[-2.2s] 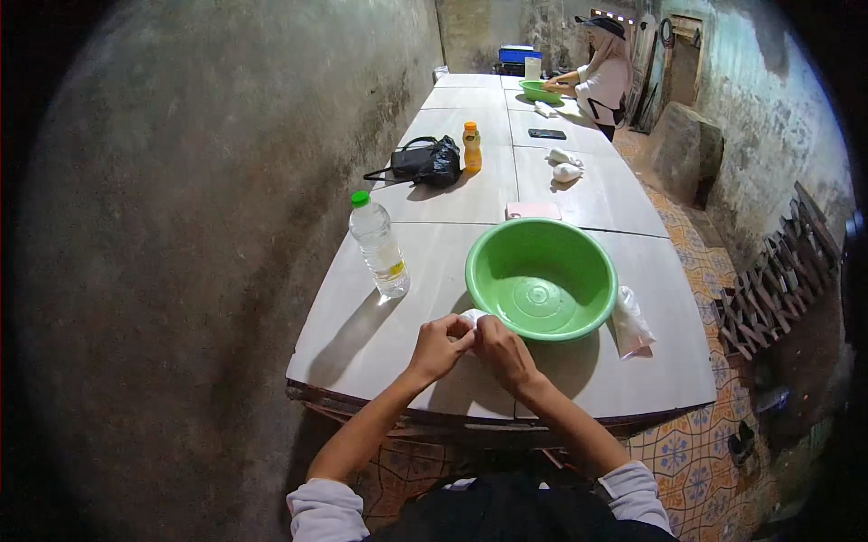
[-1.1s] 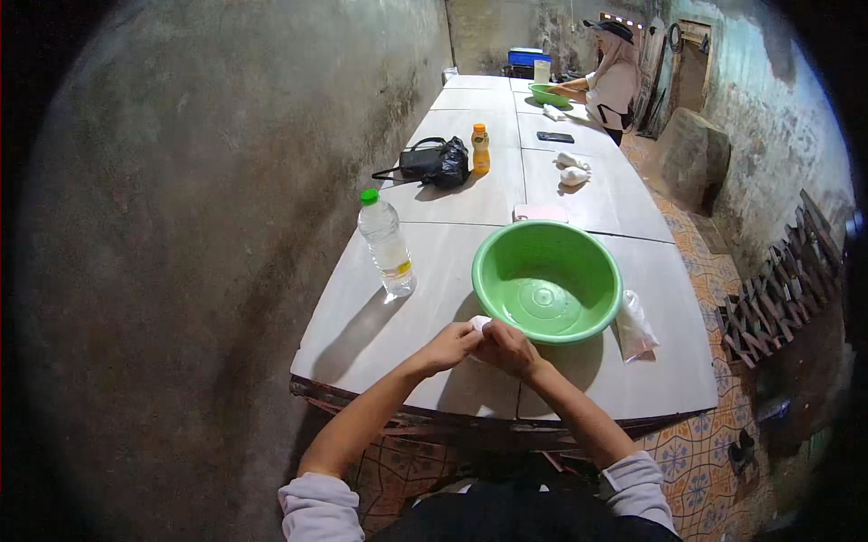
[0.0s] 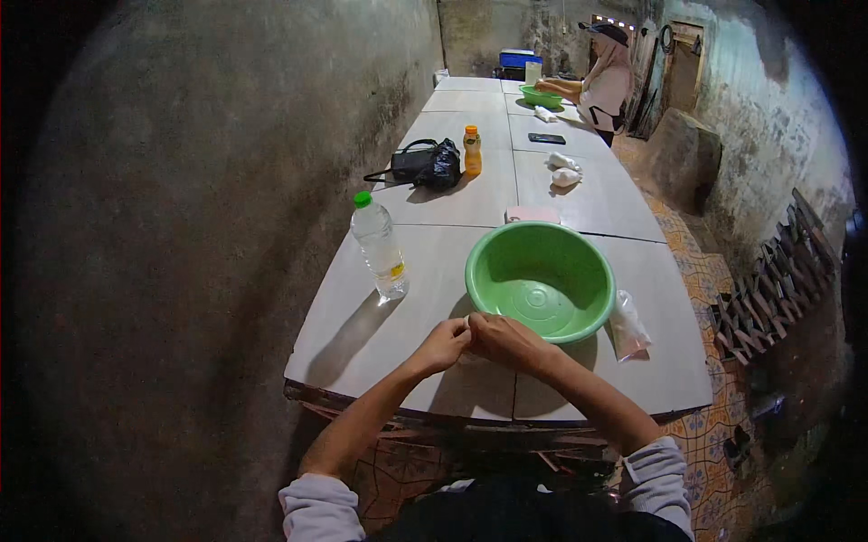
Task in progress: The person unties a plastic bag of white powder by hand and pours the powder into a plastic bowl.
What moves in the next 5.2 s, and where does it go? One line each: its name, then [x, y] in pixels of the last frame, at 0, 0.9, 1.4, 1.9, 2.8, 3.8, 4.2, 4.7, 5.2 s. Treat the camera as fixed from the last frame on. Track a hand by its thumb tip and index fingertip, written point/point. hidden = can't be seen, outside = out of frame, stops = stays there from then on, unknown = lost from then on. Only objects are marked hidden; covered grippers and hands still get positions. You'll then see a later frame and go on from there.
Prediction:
plastic bag of white powder: [471, 344] [473, 351] [469, 362] stops

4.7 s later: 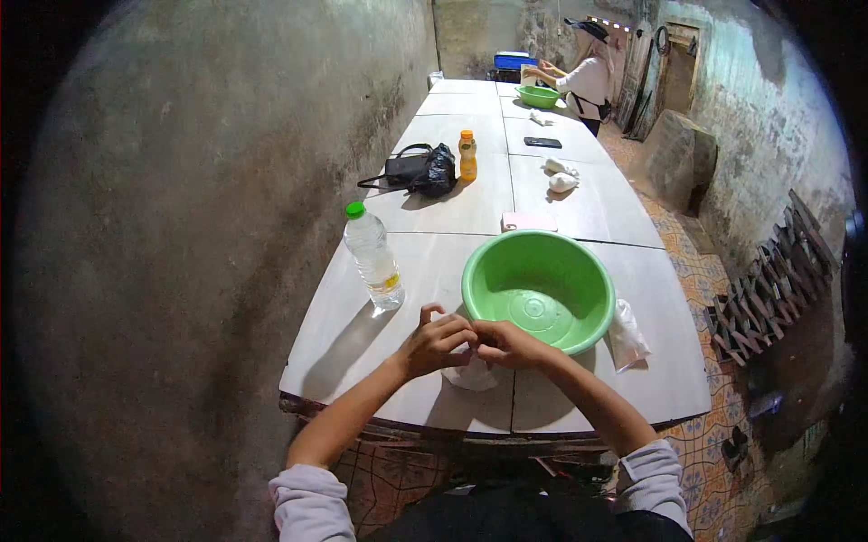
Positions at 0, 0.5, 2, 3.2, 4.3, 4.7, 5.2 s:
plastic bag of white powder: [472, 373] [472, 375] [471, 365] [461, 356] [471, 356] [474, 364] [477, 370]
left hand: [470, 349]/[470, 340] [477, 343]/[471, 338] [459, 345]/[460, 337] [456, 353]/[452, 347] [471, 345]/[471, 348] stops
right hand: [474, 347]/[471, 342] [480, 341]/[481, 338] [477, 343]/[480, 322] [471, 355]/[470, 348] [475, 354]/[484, 346] stops

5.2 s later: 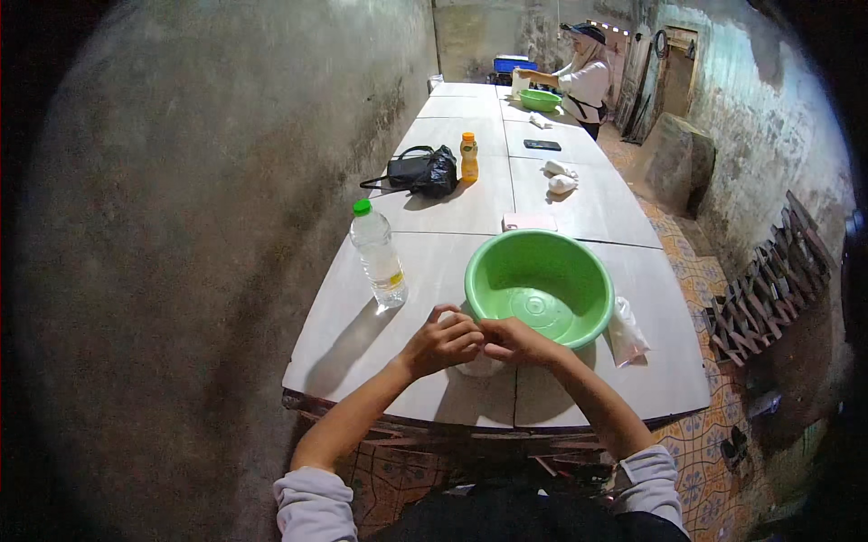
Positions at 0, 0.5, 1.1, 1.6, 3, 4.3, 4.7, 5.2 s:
right hand: [480, 348]/[484, 339] [490, 345]/[489, 340] [497, 345]/[501, 337] [481, 348]/[481, 334] [491, 346]/[497, 339] [484, 341]/[490, 336] [492, 331]/[493, 332] [490, 341]/[488, 344]

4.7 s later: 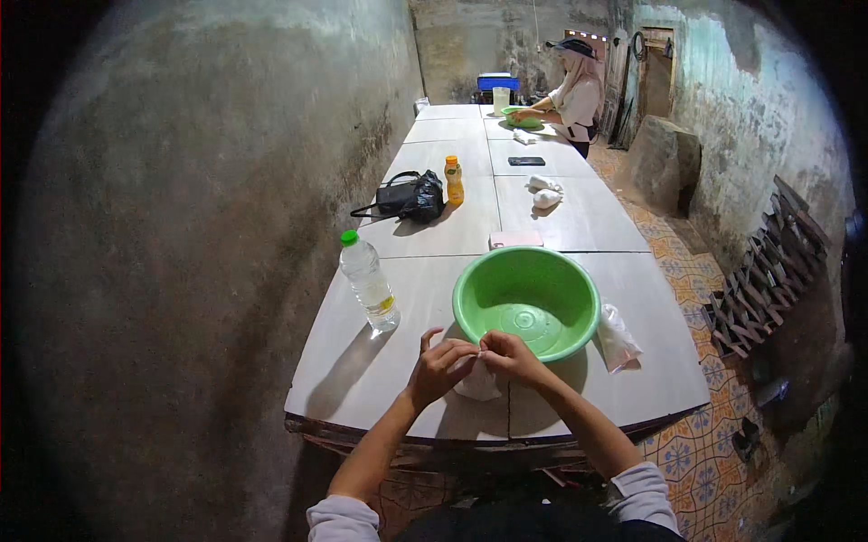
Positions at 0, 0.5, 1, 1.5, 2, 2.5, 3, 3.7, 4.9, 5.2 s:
plastic bag of white powder: [479, 379] [480, 387] [484, 388] [480, 388] [479, 388] [480, 390] [482, 388] [454, 407] [458, 371] [460, 380]
left hand: [471, 358]/[472, 349] [479, 368]/[478, 357] [480, 368]/[481, 357] [477, 366]/[479, 359] [474, 369]/[479, 357] [480, 362]/[480, 351] [478, 362]/[480, 355] [446, 329]/[442, 324] [442, 362]/[431, 343] [457, 355]/[442, 337]
right hand: [481, 347]/[483, 348] [480, 356]/[478, 360] [487, 354]/[485, 359] [485, 370]/[486, 367] [479, 363]/[481, 364] [481, 350]/[480, 356] [489, 358]/[489, 361] [447, 415]/[439, 375] [471, 387]/[472, 357] [469, 367]/[466, 351]

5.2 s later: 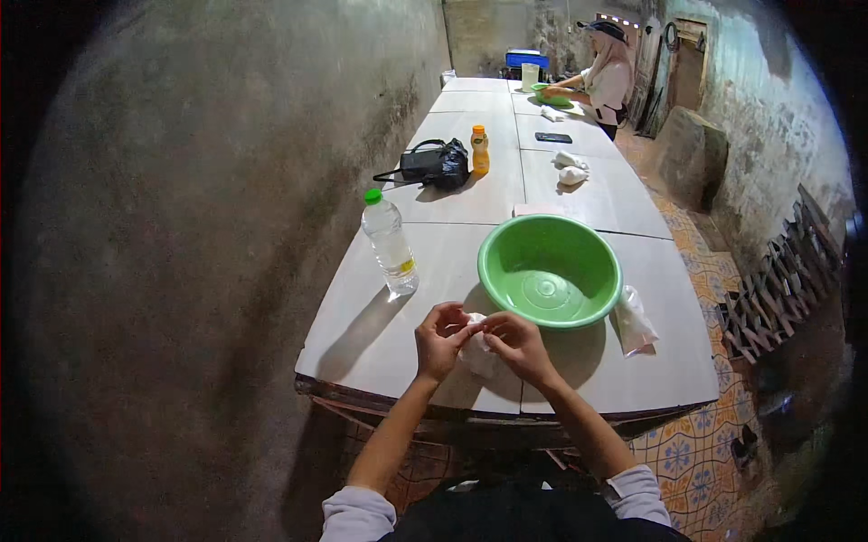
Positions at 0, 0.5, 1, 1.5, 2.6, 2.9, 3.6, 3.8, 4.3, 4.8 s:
left hand: [476, 323]/[462, 303] [472, 337]/[474, 313] [477, 337]/[481, 323] [477, 328]/[477, 322] [483, 331]/[477, 321] [484, 325]/[482, 322] [485, 325]/[485, 325] [482, 331]/[478, 319] [478, 325]/[483, 332] [484, 330]/[486, 317]

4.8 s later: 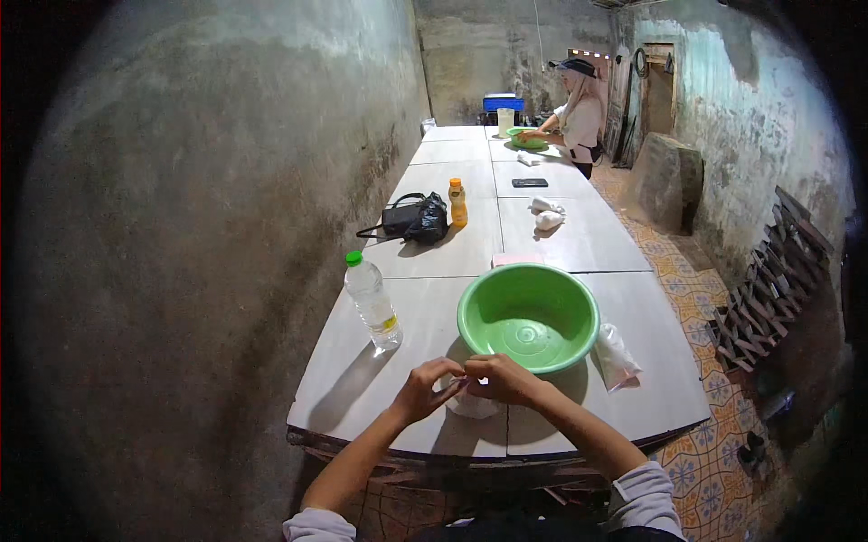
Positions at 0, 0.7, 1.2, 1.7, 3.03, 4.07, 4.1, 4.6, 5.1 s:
plastic bag of white powder: [471, 400] [470, 404] [469, 399] [470, 396] [489, 343] [454, 317] [453, 319] [461, 337] [488, 350]
green plastic bowl: [528, 318] [528, 318] [528, 318] [528, 318] [528, 318] [527, 334] [525, 336] [508, 361] [509, 363]
left hand: [463, 381]/[464, 368] [465, 382]/[460, 372] [461, 375]/[462, 369] [462, 378]/[463, 368] [483, 292]/[488, 296] [426, 273]/[427, 276] [427, 274]/[428, 278] [439, 291]/[439, 294] [479, 314]/[474, 310]
right hand: [469, 381]/[471, 376] [464, 382]/[473, 373] [468, 381]/[470, 373] [476, 371]/[474, 374] [500, 298]/[499, 292] [520, 392]/[500, 376] [520, 397]/[500, 380] [503, 428]/[487, 408] [494, 309]/[491, 314]

